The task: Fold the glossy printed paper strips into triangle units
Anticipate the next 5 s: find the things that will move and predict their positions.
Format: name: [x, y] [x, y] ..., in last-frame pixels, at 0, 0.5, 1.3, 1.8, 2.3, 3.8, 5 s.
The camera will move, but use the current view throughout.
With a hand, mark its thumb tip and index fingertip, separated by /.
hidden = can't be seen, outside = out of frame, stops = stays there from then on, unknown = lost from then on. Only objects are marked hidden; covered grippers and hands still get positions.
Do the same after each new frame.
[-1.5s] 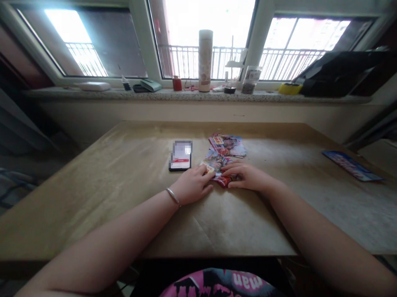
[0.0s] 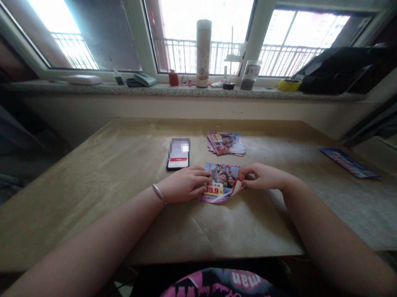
glossy printed flyer paper: [221, 181] [223, 191] [224, 195] [224, 194] [224, 194] [218, 186] [217, 186]
left hand: [208, 188]/[214, 184] [203, 198]/[215, 194] [201, 199]/[217, 192] [201, 197]/[214, 191] [202, 197]/[214, 189] [203, 190]/[213, 184] [203, 186]/[212, 182]
right hand: [244, 184]/[244, 187] [230, 179]/[231, 181] [222, 177]/[222, 179] [221, 176]/[218, 176] [220, 177]/[219, 178] [224, 197]/[214, 182] [223, 195]/[213, 180]

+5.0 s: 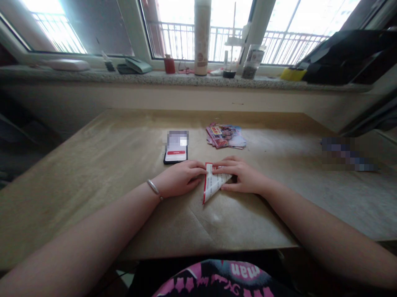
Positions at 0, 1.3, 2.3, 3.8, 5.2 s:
left hand: [201, 180]/[210, 176] [202, 176]/[212, 172] [210, 183]/[209, 176] [212, 188]/[210, 176] [212, 188]/[209, 175]
right hand: [221, 189]/[211, 174] [220, 188]/[211, 173] [220, 179]/[217, 178] [227, 178]/[230, 171] [237, 169]/[241, 166]

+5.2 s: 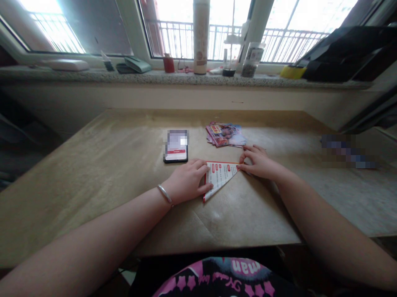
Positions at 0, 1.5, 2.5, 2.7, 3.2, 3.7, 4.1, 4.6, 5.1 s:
glossy printed flyer paper: [217, 176] [218, 176] [216, 170] [215, 166] stops
left hand: [212, 186]/[209, 173] [213, 186]/[209, 174] [211, 184]/[213, 175] [208, 177]/[213, 175] [210, 178]/[217, 176] [212, 178]/[217, 177] [209, 180]/[213, 178] [205, 179]/[208, 179] [201, 175]/[206, 178]
right hand: [237, 167]/[241, 165] [240, 165]/[238, 166] [227, 176]/[226, 178] [223, 174]/[222, 176] stops

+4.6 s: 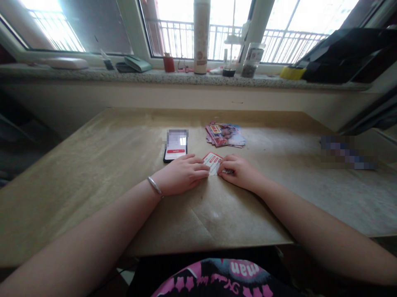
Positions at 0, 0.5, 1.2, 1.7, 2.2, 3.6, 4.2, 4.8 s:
left hand: [204, 179]/[207, 179] [200, 175]/[205, 178] [195, 173]/[202, 175] [191, 172]/[196, 176] [188, 173]/[193, 177] [191, 173]/[199, 172] [199, 178]/[209, 174] [203, 186]/[210, 174]
right hand: [220, 173]/[218, 176] [221, 174]/[219, 176] [222, 173]/[213, 175] [223, 173]/[213, 175] [224, 173]/[213, 176] [221, 172]/[210, 171] [220, 175]/[212, 174] [223, 173]/[213, 173]

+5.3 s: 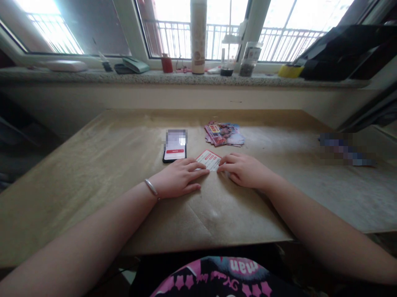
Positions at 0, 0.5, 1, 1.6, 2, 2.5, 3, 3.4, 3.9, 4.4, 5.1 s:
glossy printed flyer paper: [209, 162] [211, 162] [210, 162] [210, 162] [210, 163] [210, 163] [210, 163] [210, 163] [211, 174] stops
left hand: [202, 187]/[210, 173] [200, 188]/[208, 173] [199, 186]/[208, 174] [198, 185]/[205, 175] [194, 181]/[197, 177] [183, 177]/[184, 179] [177, 177]/[180, 182] [188, 175]/[188, 175] [196, 178]/[204, 170] [197, 179]/[204, 170] [197, 178]/[200, 174]
right hand: [230, 173]/[218, 173] [234, 171]/[222, 173] [239, 168]/[227, 172] [243, 166]/[235, 173] [247, 165]/[239, 173] [249, 164]/[241, 172] [249, 165]/[243, 173] [233, 162]/[228, 161] [225, 165]/[218, 161] [222, 165]/[221, 160] [218, 176]/[211, 163]

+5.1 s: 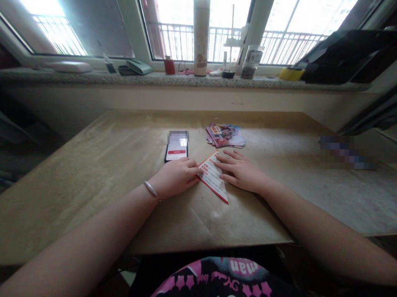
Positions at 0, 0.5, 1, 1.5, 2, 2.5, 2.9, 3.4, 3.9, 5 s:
glossy printed flyer paper: [213, 177] [213, 176] [210, 172] [209, 171] [210, 170] [216, 167] [219, 165] [220, 166] [220, 168] [217, 171]
left hand: [199, 179]/[202, 175] [202, 177]/[204, 173] [200, 183]/[206, 174] [201, 183]/[208, 170] [201, 177]/[202, 178] [201, 182]/[204, 183] [200, 183]/[206, 181] [202, 181]/[210, 178] [202, 184]/[209, 176] [199, 178]/[201, 177]
right hand: [219, 177]/[213, 164] [216, 192]/[211, 162] [218, 188]/[211, 167] [220, 185]/[214, 175] [226, 174]/[222, 172] [230, 167]/[228, 164] [236, 165]/[230, 160] [235, 166]/[228, 161] [224, 173]/[215, 167] [237, 177]/[218, 169]

